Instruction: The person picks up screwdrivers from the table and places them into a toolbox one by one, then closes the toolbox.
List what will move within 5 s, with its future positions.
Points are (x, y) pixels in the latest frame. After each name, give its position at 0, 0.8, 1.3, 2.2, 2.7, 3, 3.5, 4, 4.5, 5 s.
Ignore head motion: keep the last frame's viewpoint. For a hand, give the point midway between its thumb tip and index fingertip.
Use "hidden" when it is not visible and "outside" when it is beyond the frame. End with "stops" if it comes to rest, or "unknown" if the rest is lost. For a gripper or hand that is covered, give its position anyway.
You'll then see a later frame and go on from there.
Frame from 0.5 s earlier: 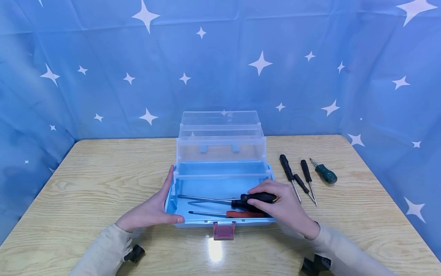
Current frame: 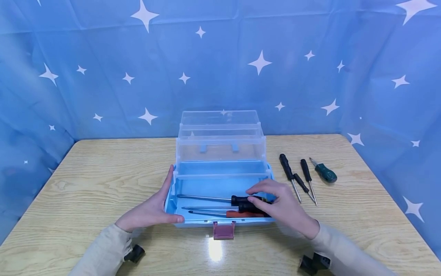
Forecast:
right hand: (254, 197) (278, 186) (285, 181) (295, 178) (295, 175) (296, 171) (296, 169) (295, 166) (292, 169) (290, 166)

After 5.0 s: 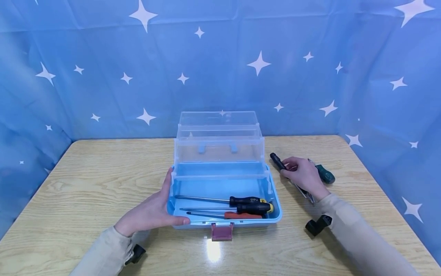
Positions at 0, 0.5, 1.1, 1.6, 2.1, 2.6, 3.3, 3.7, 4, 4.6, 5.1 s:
dark screwdriver with contoured handle: (282, 166) (282, 162) (282, 162) (287, 159) (285, 159) (276, 161) (268, 161) (263, 159) (261, 159) (255, 157) (249, 156)
right hand: (288, 167) (289, 163) (289, 164) (294, 160) (292, 160) (285, 163) (279, 162) (274, 161) (270, 160) (265, 159) (259, 157)

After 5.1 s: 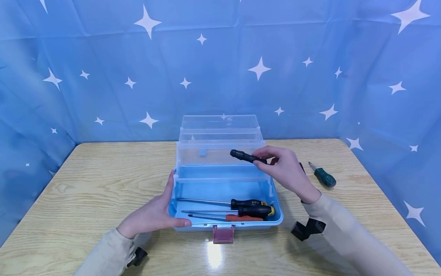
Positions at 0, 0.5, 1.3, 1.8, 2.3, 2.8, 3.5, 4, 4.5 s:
dark screwdriver with contoured handle: (249, 158) (243, 158) (231, 157) (222, 157) (214, 157) (207, 160) (199, 170) (206, 175) (206, 175)
right hand: (260, 160) (252, 159) (239, 157) (230, 157) (222, 158) (215, 160) (206, 169) (208, 167) (220, 168)

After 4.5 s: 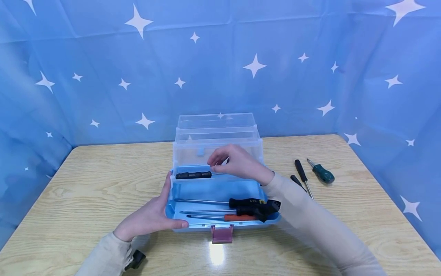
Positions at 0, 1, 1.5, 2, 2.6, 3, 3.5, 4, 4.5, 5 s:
right hand: (216, 167) (246, 164) (257, 164) (266, 164) (275, 164) (282, 165) (289, 165) (293, 165) (297, 166) (301, 167)

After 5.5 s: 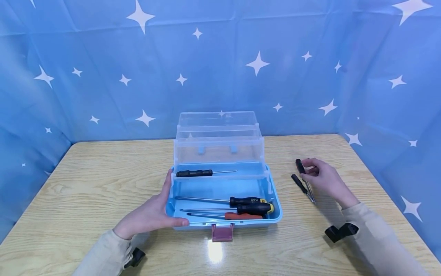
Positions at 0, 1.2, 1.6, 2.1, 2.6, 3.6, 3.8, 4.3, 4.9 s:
slim black screwdriver with straight handle: (303, 172) (302, 173) (301, 173) (302, 171) (298, 168) (287, 164) (285, 164) (278, 164) (271, 163)
right hand: (307, 169) (306, 173) (306, 173) (306, 170) (303, 168) (292, 163) (289, 163) (283, 163) (276, 163)

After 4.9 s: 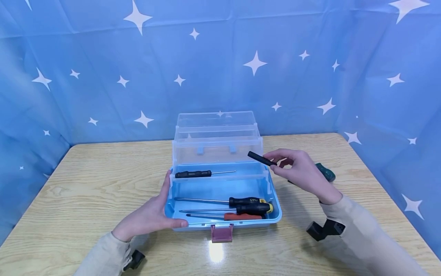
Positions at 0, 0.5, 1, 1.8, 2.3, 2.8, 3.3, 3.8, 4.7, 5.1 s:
slim black screwdriver with straight handle: (269, 163) (261, 162) (255, 161) (244, 161) (237, 161) (231, 161) (223, 163) (226, 168) stops
right hand: (274, 163) (266, 162) (260, 161) (248, 161) (241, 161) (234, 160) (226, 162) (228, 162) (251, 157) (264, 159)

